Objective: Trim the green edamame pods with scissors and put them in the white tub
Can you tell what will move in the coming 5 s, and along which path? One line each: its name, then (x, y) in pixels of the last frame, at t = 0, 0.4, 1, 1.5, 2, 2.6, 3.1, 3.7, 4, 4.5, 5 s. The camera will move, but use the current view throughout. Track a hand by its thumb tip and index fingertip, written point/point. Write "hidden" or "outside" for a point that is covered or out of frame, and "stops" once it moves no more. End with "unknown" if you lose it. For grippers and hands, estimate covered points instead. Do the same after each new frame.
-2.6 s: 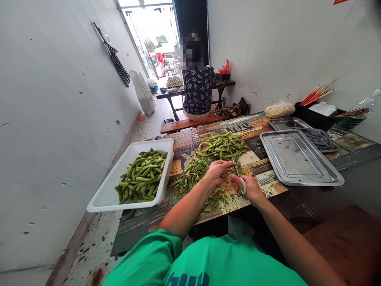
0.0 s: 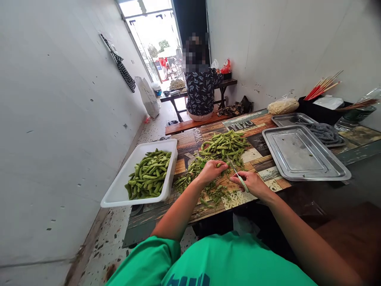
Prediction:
left hand: (230, 166)/(228, 169) (229, 168)/(227, 173) (229, 170)/(228, 175) (175, 157)/(171, 150) (209, 157)/(208, 155) (227, 165)/(225, 165) (227, 165)/(223, 165) (225, 165)/(217, 166) (225, 169)/(227, 164) (220, 163)/(221, 161) (231, 166)/(228, 169)

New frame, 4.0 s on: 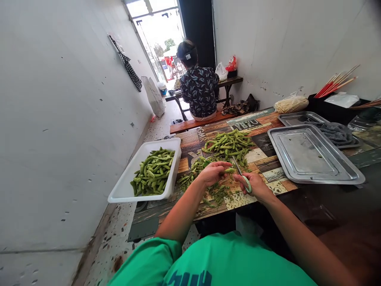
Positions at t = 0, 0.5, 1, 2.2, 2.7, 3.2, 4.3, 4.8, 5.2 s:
green edamame pod: hidden hidden hidden hidden hidden hidden (217, 154) (225, 163) (221, 159)
left hand: (227, 169)/(230, 164) (223, 162)/(225, 161) (234, 167)/(231, 169) (233, 162)/(230, 165) (235, 167)/(235, 172) (222, 166)/(223, 170) (218, 152)/(219, 154) (230, 164)/(226, 166) (226, 154)/(222, 157)
right hand: (234, 176)/(238, 182) (239, 176)/(243, 182) (234, 180)/(238, 186) (232, 179)/(236, 182) (232, 177)/(235, 181) (232, 181)/(237, 186) (229, 179)/(235, 183) (226, 177)/(232, 182) (230, 175)/(234, 180)

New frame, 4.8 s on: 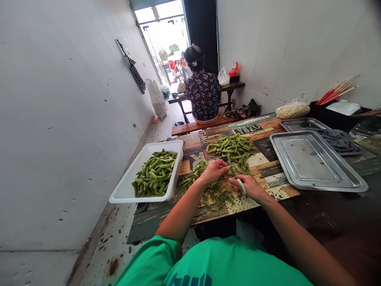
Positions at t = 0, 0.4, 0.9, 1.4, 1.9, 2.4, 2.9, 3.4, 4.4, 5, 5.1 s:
scissors with pale green handles: (238, 180) (242, 179) (242, 180) (246, 180) (246, 183) (242, 183) (244, 182) (242, 179) (250, 182) (243, 183) (242, 183)
left hand: (232, 168)/(228, 169) (228, 158)/(224, 160) (231, 160)/(224, 162) (223, 170)/(224, 170) (226, 164)/(225, 167) (233, 169)/(229, 172) (227, 159)/(223, 161) (232, 164)/(226, 166) (225, 173)/(225, 174) (228, 165)/(228, 165) (229, 167)/(228, 167)
right hand: (228, 181)/(233, 186) (232, 178)/(235, 184) (233, 177)/(236, 185) (238, 177)/(239, 184) (237, 180)/(239, 187) (233, 184)/(237, 188) (235, 179)/(237, 186) (233, 177)/(236, 183) (242, 179)/(242, 184) (234, 183)/(236, 187) (233, 183)/(235, 186)

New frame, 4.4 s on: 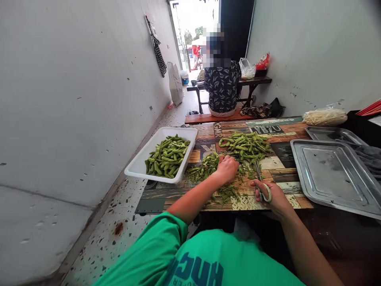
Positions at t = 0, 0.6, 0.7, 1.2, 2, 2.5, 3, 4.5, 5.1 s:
scissors with pale green handles: (261, 184) (253, 183) (252, 183) (251, 181) (250, 185) (253, 183) (258, 185) (256, 181) (254, 182)
green edamame pod: hidden (238, 162) (239, 163) (240, 164) (240, 170) (237, 168) hidden hidden hidden
left hand: (235, 169)/(235, 171) (241, 163)/(241, 162) (242, 164)/(241, 164) (246, 167)/(243, 166) (245, 166)/(240, 167) (241, 166)/(238, 165) (244, 153)/(240, 153) (246, 166)/(240, 164) (249, 165)/(241, 165)
right hand: (253, 179)/(251, 184) (244, 181)/(244, 185) (243, 180)/(243, 185) (242, 178)/(247, 187) (241, 183)/(242, 186) (244, 182)/(247, 189) (248, 183)/(250, 188) (246, 178)/(248, 185) (243, 179)/(245, 184)

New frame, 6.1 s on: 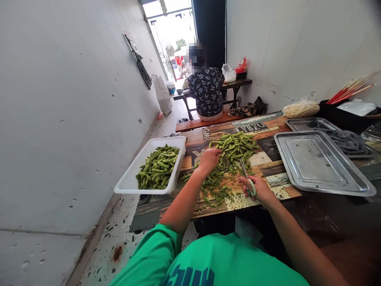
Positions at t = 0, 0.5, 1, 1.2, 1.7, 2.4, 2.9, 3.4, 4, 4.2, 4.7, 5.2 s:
green edamame pod: hidden (229, 154) (231, 159) (233, 163) (232, 165) (231, 163) (221, 160) hidden hidden hidden hidden hidden
left hand: (220, 155)/(222, 154) (230, 156)/(229, 156) (231, 161)/(231, 161) (234, 164)/(235, 165) (234, 167)/(233, 166) (235, 163)/(229, 162) (224, 160)/(219, 159) (220, 161)/(219, 160) (234, 162)/(233, 166) (233, 163)/(232, 165) (235, 170)/(233, 172) (237, 170)/(235, 171)
right hand: (239, 178)/(242, 184) (241, 179)/(244, 185) (234, 176)/(239, 182) (236, 176)/(240, 181) (236, 176)/(242, 184) (235, 174)/(238, 182) (234, 177)/(238, 183) (245, 172)/(244, 177) (237, 180)/(240, 185) stops

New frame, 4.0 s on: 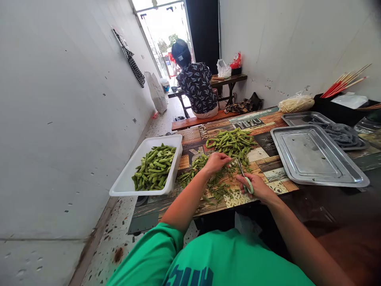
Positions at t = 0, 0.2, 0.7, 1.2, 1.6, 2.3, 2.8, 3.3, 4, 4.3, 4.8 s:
green edamame pod: hidden hidden hidden hidden hidden hidden hidden hidden (224, 159) (228, 163) (229, 166)
left hand: (232, 159)/(232, 163) (231, 160)/(230, 162) (234, 167)/(231, 169) (235, 167)/(233, 168) (230, 158)/(228, 159) (231, 161)/(228, 162) (194, 148)/(193, 144) (214, 151)/(213, 149) (221, 160)/(222, 159) (224, 163)/(225, 162) (231, 168)/(228, 167)

